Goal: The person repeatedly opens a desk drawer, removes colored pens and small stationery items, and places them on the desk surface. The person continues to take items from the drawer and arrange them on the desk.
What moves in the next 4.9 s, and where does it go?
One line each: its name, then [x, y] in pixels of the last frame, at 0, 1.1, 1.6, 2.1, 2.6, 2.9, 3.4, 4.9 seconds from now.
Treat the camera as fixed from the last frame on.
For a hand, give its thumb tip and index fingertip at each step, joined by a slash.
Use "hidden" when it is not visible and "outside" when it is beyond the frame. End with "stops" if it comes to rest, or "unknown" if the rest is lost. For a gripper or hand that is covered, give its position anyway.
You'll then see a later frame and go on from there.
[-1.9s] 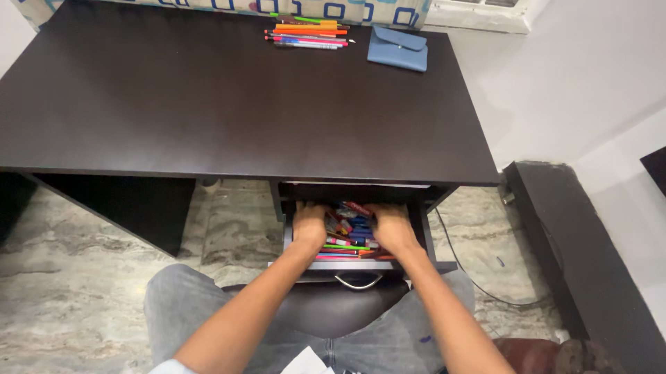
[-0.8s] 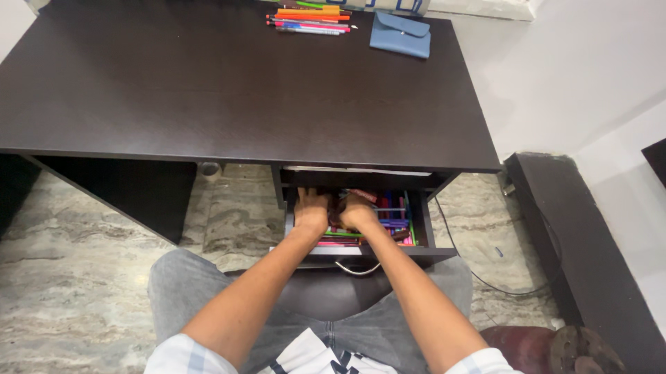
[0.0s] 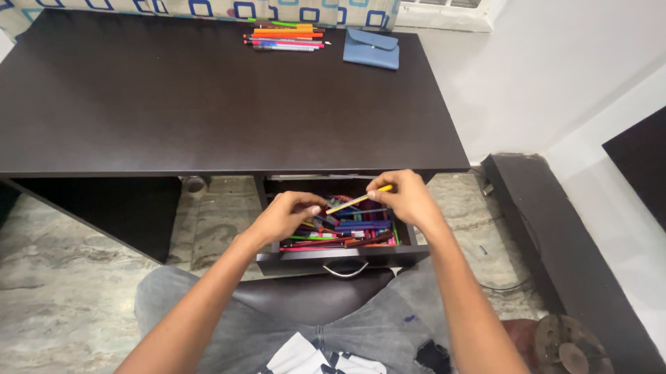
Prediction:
clear pen with yellow cap: [359, 199] [287, 70] [279, 37] [277, 34] [277, 37] [283, 36] stops
left hand: [318, 210]/[324, 203] [255, 66]/[255, 60] [247, 28]/[246, 22] [246, 25]/[245, 19] [249, 29]/[251, 22] [275, 49]/[274, 44] [289, 100]/[290, 99] [327, 215]/[332, 205]
right hand: [371, 194]/[372, 190] [318, 68]/[320, 61] [306, 33]/[305, 28] [303, 30]/[300, 25] [302, 28]/[299, 22] [289, 44]/[288, 39] [294, 91]/[291, 88] [369, 206]/[366, 206]

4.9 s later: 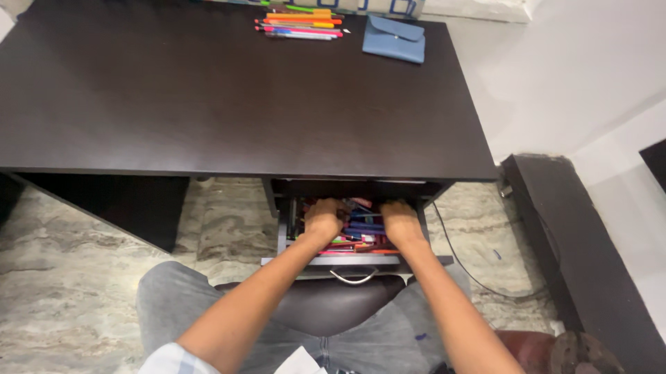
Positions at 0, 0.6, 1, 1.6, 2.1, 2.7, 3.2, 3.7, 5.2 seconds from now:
white pen with blue cap: hidden [361, 216] [361, 211] [319, 111] [301, 48] [300, 17] [301, 21] stops
left hand: [343, 221]/[348, 210] [346, 220]/[350, 212] [338, 217]/[337, 211] [281, 113]/[282, 102] [266, 45]/[261, 36] [263, 10]/outside [265, 17]/[266, 4] [286, 18]/[280, 6] [337, 231]/[345, 221]
right hand: [388, 213]/[385, 213] [382, 221]/[376, 214] [388, 213]/[387, 204] [358, 114]/[356, 104] [334, 50]/[336, 42] [333, 17]/[333, 10] [331, 19]/[328, 14] [325, 19]/[320, 13] [399, 239]/[396, 230]

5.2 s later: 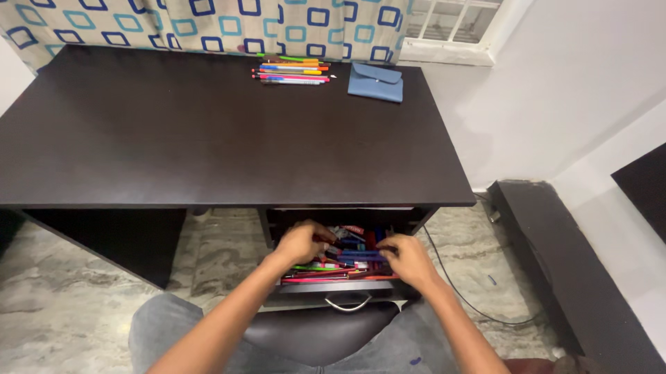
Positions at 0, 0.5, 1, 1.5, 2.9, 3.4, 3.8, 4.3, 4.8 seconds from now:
solid blue pen: hidden hidden [342, 242] [346, 213] [285, 73] stops
left hand: [326, 248]/[333, 239] [332, 248]/[339, 241] [328, 245]/[335, 234] [313, 215]/[313, 210] [257, 73]/[255, 66] [258, 74]/[254, 66] [267, 73]/[263, 68] [293, 125]/[296, 121] [324, 206]/[324, 199]
right hand: [384, 252]/[380, 244] [370, 244]/[362, 242] [352, 242]/[352, 237] [364, 220]/[363, 208] [306, 71]/[309, 61] [307, 80]/[308, 67] [300, 78]/[301, 71] [302, 121]/[300, 120] [332, 213]/[333, 208]

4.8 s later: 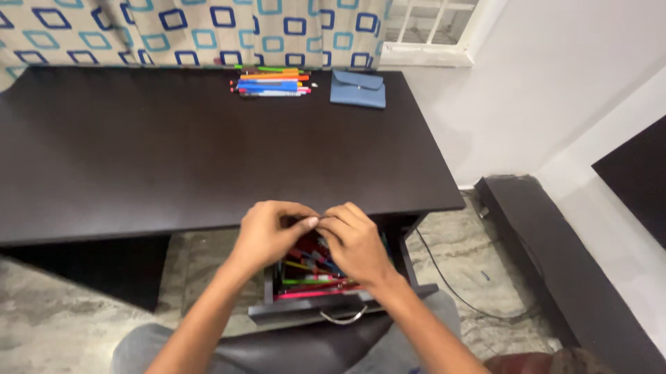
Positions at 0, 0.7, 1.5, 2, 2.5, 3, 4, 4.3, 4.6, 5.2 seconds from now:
purple pen: hidden [345, 251] [336, 242] [330, 243] [285, 162] [266, 100] [261, 74] [263, 80] stops
left hand: [312, 221]/[312, 213] [313, 268]/[319, 249] [314, 252]/[317, 238] [303, 242]/[301, 237] [247, 163]/[245, 158] [238, 104]/[235, 97] [235, 74]/[230, 63] [237, 78]/[232, 66] [246, 86]/[241, 74] [271, 155]/[272, 145]
right hand: [321, 229]/[321, 223] [372, 250]/[359, 242] [363, 249]/[353, 241] [352, 247]/[345, 240] [316, 169]/[305, 155] [298, 100]/[291, 90] [293, 77]/[284, 69] [295, 82]/[285, 72] [292, 89]/[282, 79] [287, 147]/[276, 138]

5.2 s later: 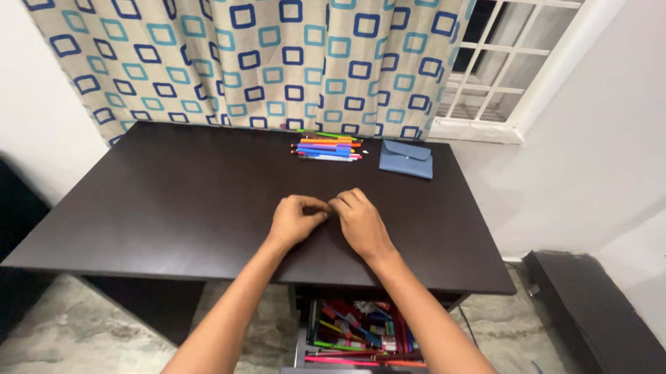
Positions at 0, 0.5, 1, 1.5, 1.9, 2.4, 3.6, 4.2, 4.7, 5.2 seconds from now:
white pen with blue cap: hidden hidden hidden hidden hidden [371, 300] [379, 305] [379, 284] [344, 212] [333, 157]
red and white stationery box: hidden hidden hidden hidden [374, 316] [367, 334] stops
left hand: [325, 214]/[326, 206] [355, 299]/[359, 291] [355, 318]/[351, 296] [351, 313]/[351, 296] [359, 320]/[354, 302] [356, 321]/[352, 303] [363, 309]/[364, 299] [354, 295]/[349, 281] [314, 211]/[315, 198] [316, 172]/[306, 142]
right hand: [341, 210]/[332, 201] [376, 295]/[373, 287] [398, 327]/[406, 302] [368, 300]/[369, 290] [385, 328]/[381, 304] [387, 310]/[381, 300] [408, 313]/[395, 304] [424, 294]/[419, 283] [377, 218]/[376, 212] [364, 172]/[358, 161]

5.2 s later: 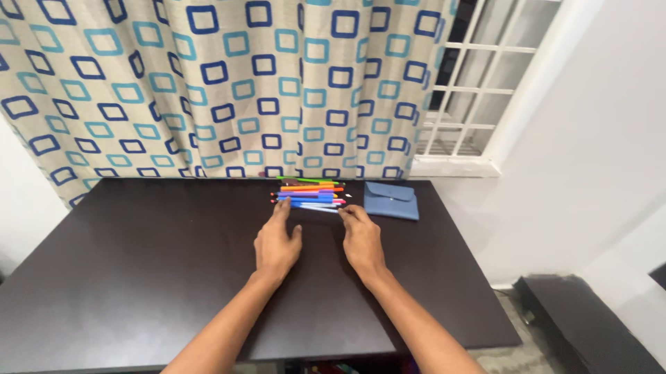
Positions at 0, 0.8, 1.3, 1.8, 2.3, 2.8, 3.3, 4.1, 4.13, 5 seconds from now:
white pen with blue cap: [314, 208] [310, 187] [311, 190] [310, 192] [310, 192] [310, 192] [310, 192] hidden hidden hidden
red and white stationery box: outside outside outside outside outside outside outside [407, 359] [407, 360] [404, 354]
left hand: [298, 225]/[285, 194] [296, 200]/[285, 180] [295, 199]/[291, 181] [323, 246]/[323, 242] [341, 348]/[340, 337] outside outside/[341, 366] outside/[363, 363] outside/[362, 363] outside/[351, 373]
right hand: [348, 222]/[341, 210] [331, 196]/[333, 185] [333, 196]/[333, 183] [332, 246]/[326, 236] [354, 348]/[350, 335] outside outside/[381, 369] [416, 360]/[419, 361] [417, 360]/[418, 361] outside/[391, 372]

